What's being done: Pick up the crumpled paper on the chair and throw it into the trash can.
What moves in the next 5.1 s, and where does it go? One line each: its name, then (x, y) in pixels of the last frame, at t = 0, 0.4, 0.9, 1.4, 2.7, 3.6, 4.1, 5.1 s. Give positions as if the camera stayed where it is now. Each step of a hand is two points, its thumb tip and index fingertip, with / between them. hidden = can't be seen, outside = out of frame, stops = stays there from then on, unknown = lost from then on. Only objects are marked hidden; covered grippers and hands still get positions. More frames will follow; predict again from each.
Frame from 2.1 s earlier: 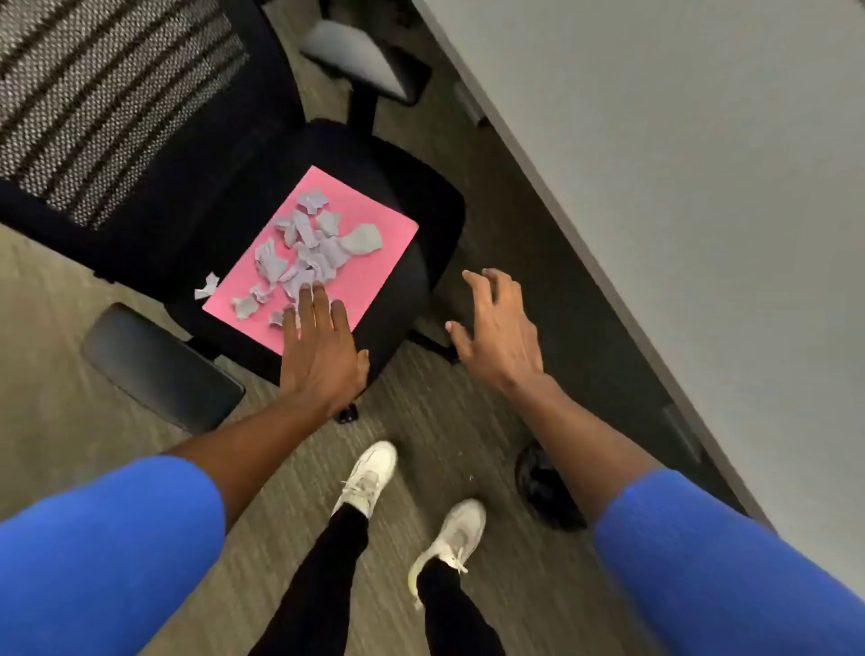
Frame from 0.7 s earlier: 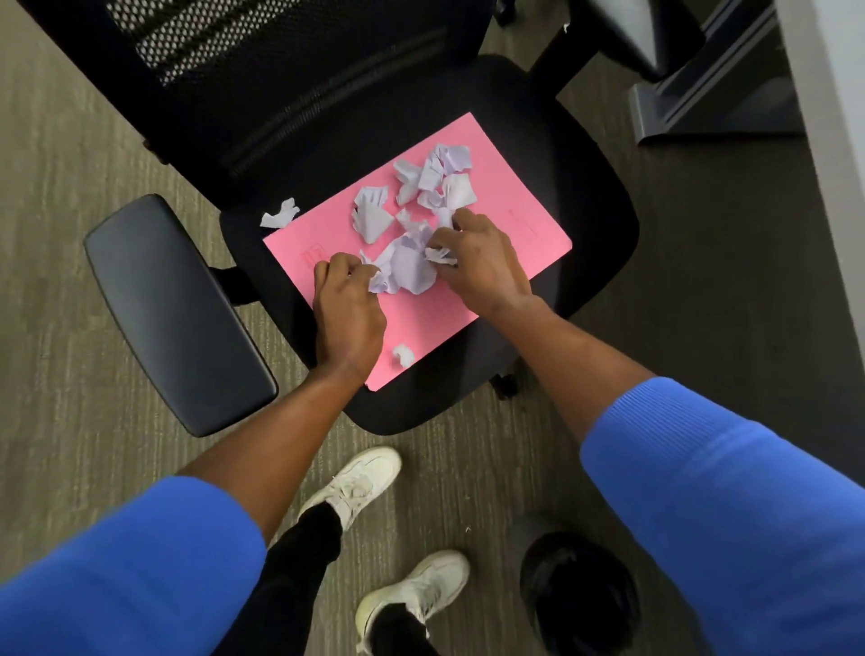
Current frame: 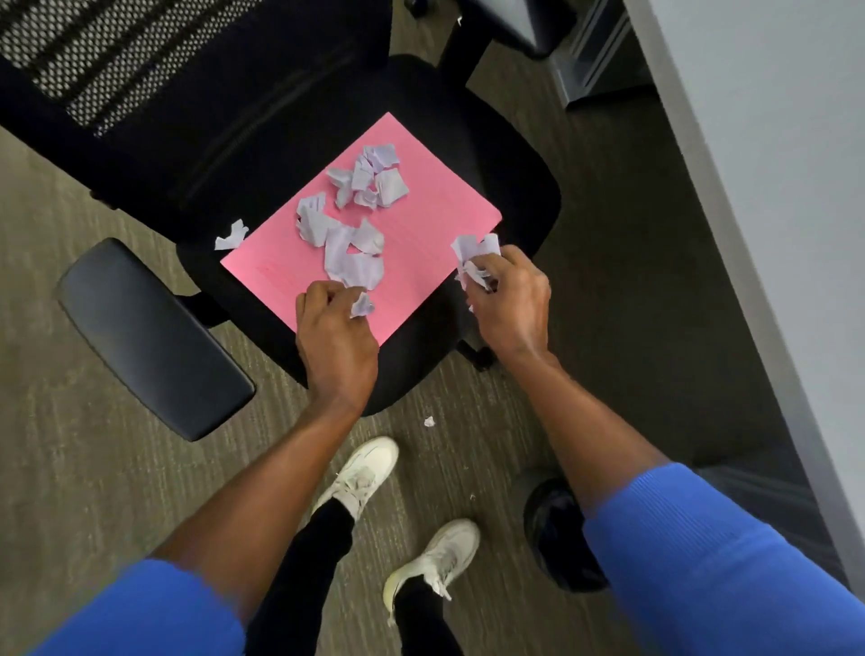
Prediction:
small bunch of crumpled paper: (359, 306) (514, 418) (601, 536) (602, 527) hidden hidden hidden hidden
bunch of crumpled paper: (474, 260) (579, 428) (623, 558) hidden hidden hidden hidden hidden
bunch of crumpled paper: (315, 220) (315, 220) (315, 220) (315, 220) (315, 220) (331, 222) (337, 228) (586, 477)
bunch of crumpled paper: (365, 185) (365, 185) (365, 185) (365, 185) (365, 185) (370, 204) (424, 223) (615, 526)
left hand: (346, 322)/(357, 295) (483, 427)/(503, 411) (594, 525)/(580, 531) (614, 551)/(599, 524) (402, 288)/(360, 260) (356, 260)/(342, 235) (339, 259)/(339, 240) (564, 498)/(572, 485)
right hand: (471, 279)/(475, 259) (561, 436)/(561, 422) (605, 552)/(604, 551) (605, 552)/(603, 545) (479, 311)/(484, 272) (371, 226)/(364, 200) (426, 243)/(424, 230) (605, 537)/(603, 529)

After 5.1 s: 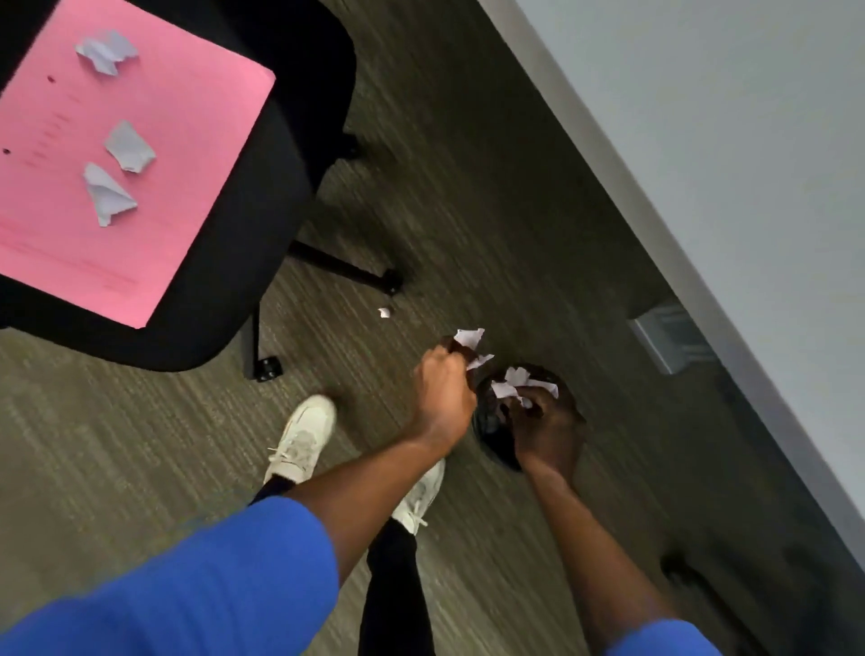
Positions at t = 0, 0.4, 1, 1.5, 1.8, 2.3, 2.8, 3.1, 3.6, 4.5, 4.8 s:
bunch of crumpled paper: (472, 346) (525, 397) (534, 423) hidden hidden hidden hidden hidden hidden hidden hidden
bunch of crumpled paper: (522, 387) (549, 421) hidden hidden hidden hidden hidden hidden hidden hidden hidden
crumpled white paper scraps: outside outside outside outside outside outside outside outside (13, 202) (68, 126) (272, 203)
crumpled pale lilac paper scraps: (107, 53) (107, 53) (107, 53) (107, 53) (107, 53) (107, 53) (107, 53) (107, 53) (110, 64) (238, 168) (364, 244)
left hand: (455, 377)/(464, 361) (519, 412)/(521, 401) (537, 435)/(526, 411) (506, 429)/(494, 420) (431, 388)/(424, 387) (177, 217)/(170, 228) (113, 187)/outside (64, 194)/outside outside (28, 122)/(27, 126) (256, 204)/(255, 202)
right hand: (513, 402)/(513, 395) (539, 437)/(542, 429) (556, 449)/(555, 426) (534, 442)/(536, 420) (484, 399)/(480, 375) (335, 291)/(322, 252) (171, 161)/(152, 110) (109, 151)/(88, 58) (96, 137)/(42, 59) (206, 163)/(187, 144) (347, 238)/(334, 222)

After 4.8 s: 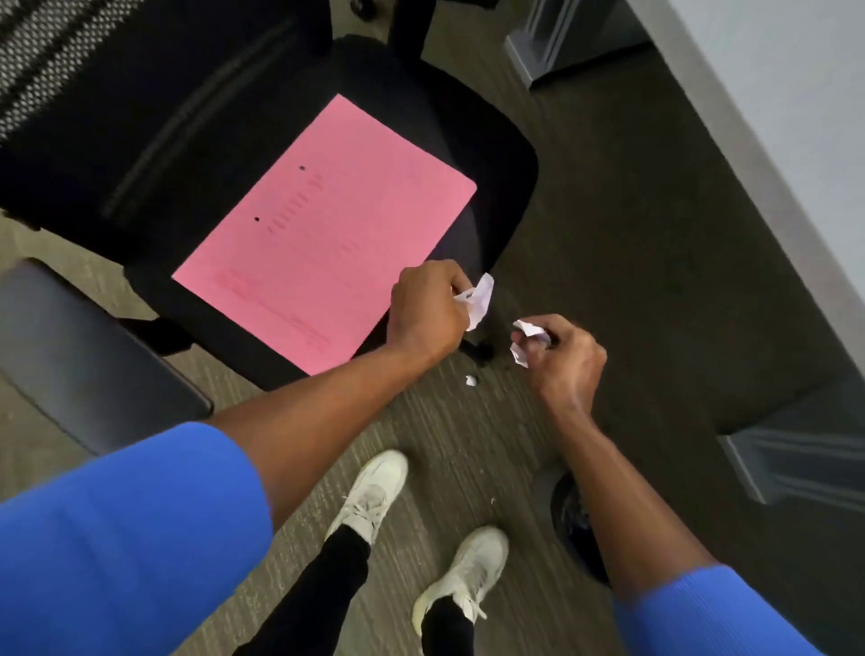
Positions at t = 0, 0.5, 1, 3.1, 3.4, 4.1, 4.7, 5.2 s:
crumpled white paper scraps: (476, 300) (605, 462) (652, 528) hidden hidden hidden hidden hidden
crumpled pale lilac paper scraps: (527, 341) (641, 499) (656, 546) hidden hidden hidden hidden hidden
tiny crumpled paper scrap: (470, 380) (470, 380) (470, 380) hidden (480, 402) (595, 487) hidden hidden
left hand: (467, 301)/(467, 299) (595, 466)/(588, 461) (657, 525)/(637, 529) (498, 393)/(496, 382) (495, 404)/(490, 389) (535, 496)/(521, 492) (525, 518)/(512, 513) (504, 439)/(488, 438)
right hand: (526, 338)/(518, 323) (633, 495)/(636, 486) (646, 549)/(653, 547) (478, 374)/(478, 373) (487, 403)/(485, 397) (595, 488)/(603, 485) (601, 551)/(612, 539) (540, 464)/(547, 450)

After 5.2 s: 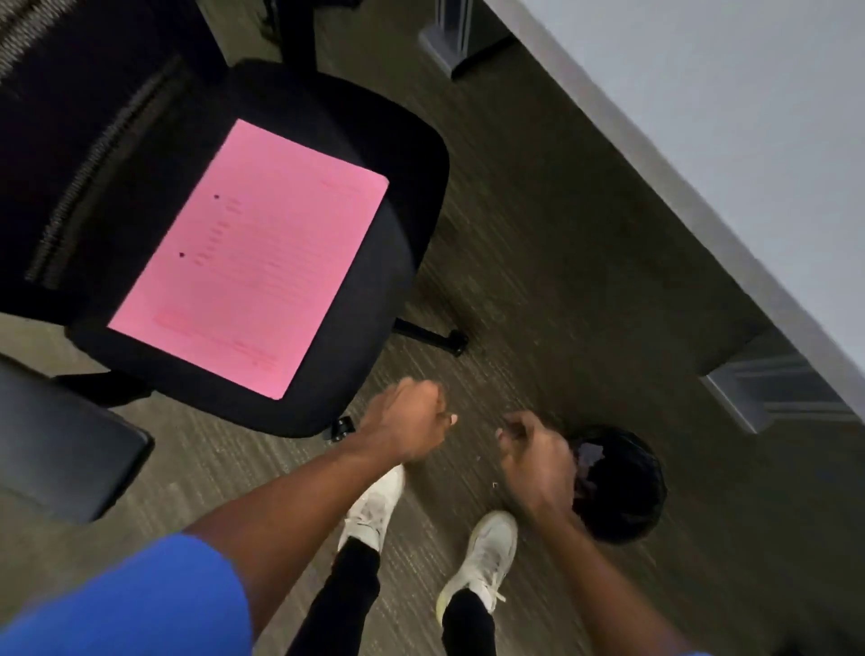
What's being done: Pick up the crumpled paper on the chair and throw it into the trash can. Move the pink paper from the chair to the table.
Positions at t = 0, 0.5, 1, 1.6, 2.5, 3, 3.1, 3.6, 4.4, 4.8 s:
pink paper folder: (257, 257) (257, 257) (277, 269) (360, 300) (669, 203) outside outside outside outside outside
left hand: (455, 416)/(441, 418) (274, 244)/(263, 251) (227, 257)/(163, 230) (265, 276)/(236, 273) (530, 86)/(481, 110) outside outside outside outside outside
right hand: (500, 434)/(506, 419) (351, 329)/(358, 319) (302, 307)/(336, 287) (440, 340)/(452, 303) outside outside outside outside outside outside

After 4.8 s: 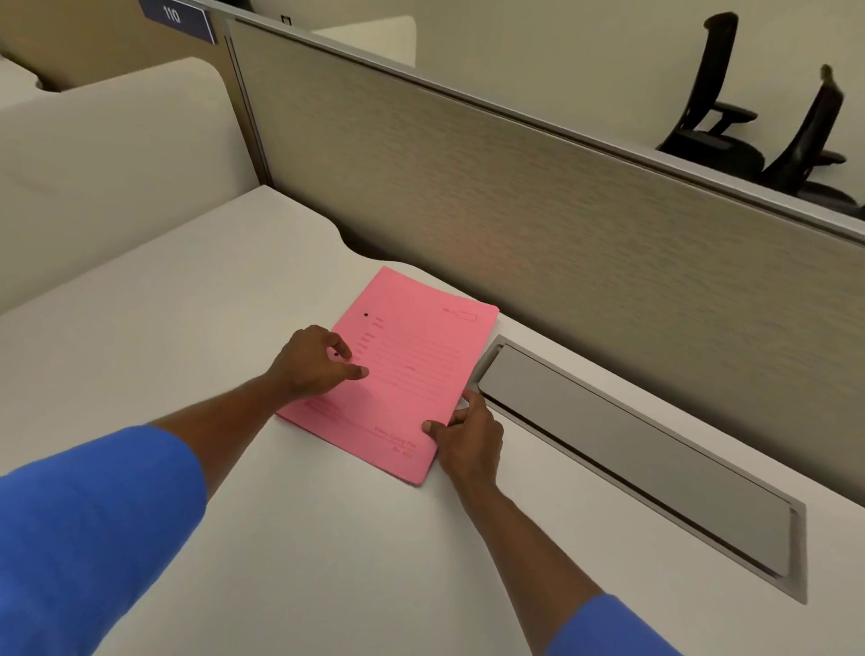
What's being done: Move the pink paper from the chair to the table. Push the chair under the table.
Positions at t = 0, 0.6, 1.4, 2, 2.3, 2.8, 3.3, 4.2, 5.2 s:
pink paper folder: (396, 372) (412, 355) (400, 347) stops
left hand: (368, 375)/(349, 363) (382, 374)/(372, 323) (306, 436)/(279, 445) outside outside unknown
right hand: (425, 424)/(457, 397) (424, 400)/(462, 384) (417, 495)/(439, 478) outside outside outside unknown

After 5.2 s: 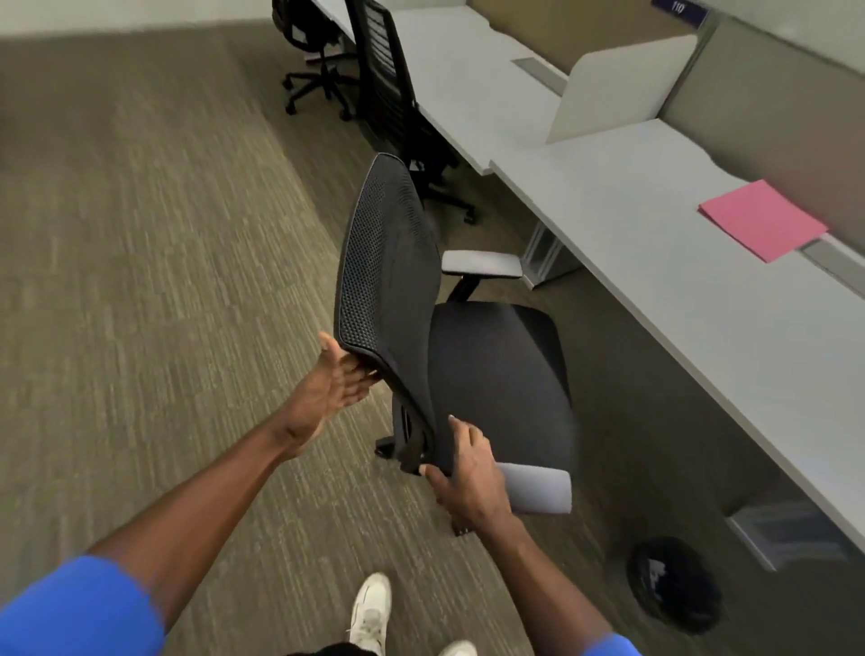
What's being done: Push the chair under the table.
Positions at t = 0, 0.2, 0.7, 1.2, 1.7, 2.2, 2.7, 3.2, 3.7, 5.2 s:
black mesh office chair: (446, 365) (442, 362) (452, 369) (466, 376) (483, 387) (517, 390) (557, 391) (589, 399) (602, 393) (626, 386)
left hand: (338, 337)/(374, 348) (310, 320)/(361, 341) (371, 273)/(324, 240) (411, 301)/(370, 241) (439, 298)/(411, 258) (487, 289)/(462, 255) (543, 272)/(525, 249) (594, 266)/(582, 256) (619, 253)/(604, 249) (662, 242)/(643, 240)
right hand: (422, 463)/(454, 413) (378, 430)/(441, 366) (404, 424)/(466, 396) (481, 439)/(521, 426) (516, 437)/(557, 425) (572, 416)/(609, 418) (621, 394)/(660, 402) (729, 389)/(742, 400) (759, 377)/(766, 393) (809, 355)/(804, 379)

